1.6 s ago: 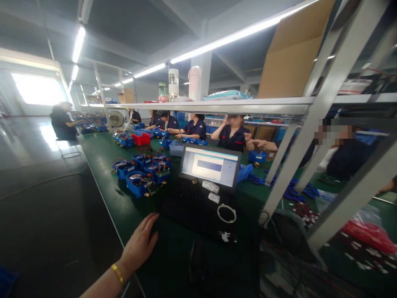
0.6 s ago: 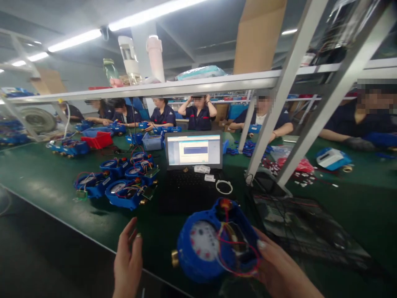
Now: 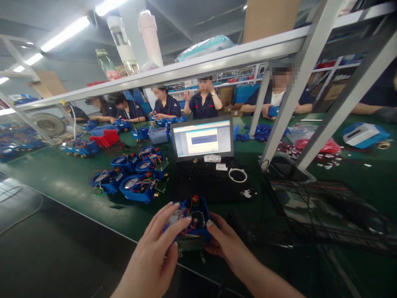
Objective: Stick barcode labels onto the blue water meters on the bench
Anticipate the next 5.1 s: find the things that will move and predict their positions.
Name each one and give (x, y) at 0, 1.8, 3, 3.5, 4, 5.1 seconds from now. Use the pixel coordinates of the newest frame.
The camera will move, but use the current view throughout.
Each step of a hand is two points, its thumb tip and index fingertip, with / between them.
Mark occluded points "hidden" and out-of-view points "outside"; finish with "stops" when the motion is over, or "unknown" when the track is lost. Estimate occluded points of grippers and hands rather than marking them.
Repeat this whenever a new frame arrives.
green circuit board with wires: (190, 243) hidden hidden hidden (174, 192) (181, 190)
black computer mouse: (367, 218) (343, 201) (345, 203) (342, 200) (339, 197) outside
right hand: (207, 218)/(204, 215) (333, 204)/(332, 193) (332, 205)/(332, 193) unknown

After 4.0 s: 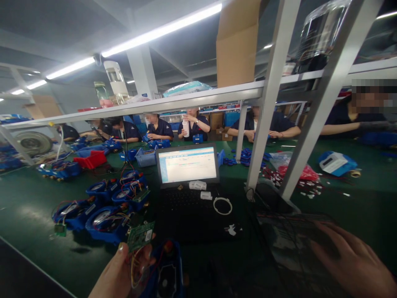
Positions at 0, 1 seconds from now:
black computer mouse: (325, 241) (396, 275)
right hand: (310, 243)/(309, 224) outside

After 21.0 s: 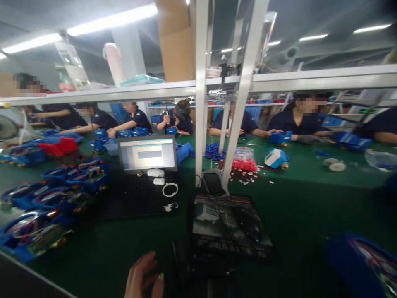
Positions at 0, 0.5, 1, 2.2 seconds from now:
blue water meter: hidden hidden (125, 251) (107, 253)
black computer mouse: (249, 223) hidden hidden (244, 217)

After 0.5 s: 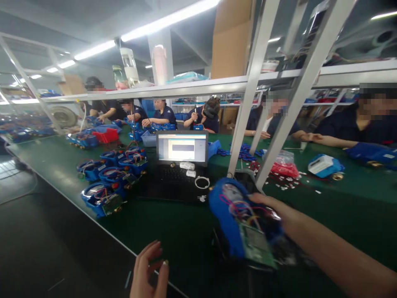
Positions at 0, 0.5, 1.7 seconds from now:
left hand: (164, 258)/(160, 244) (136, 264)/(154, 229) (169, 255)/(189, 217)

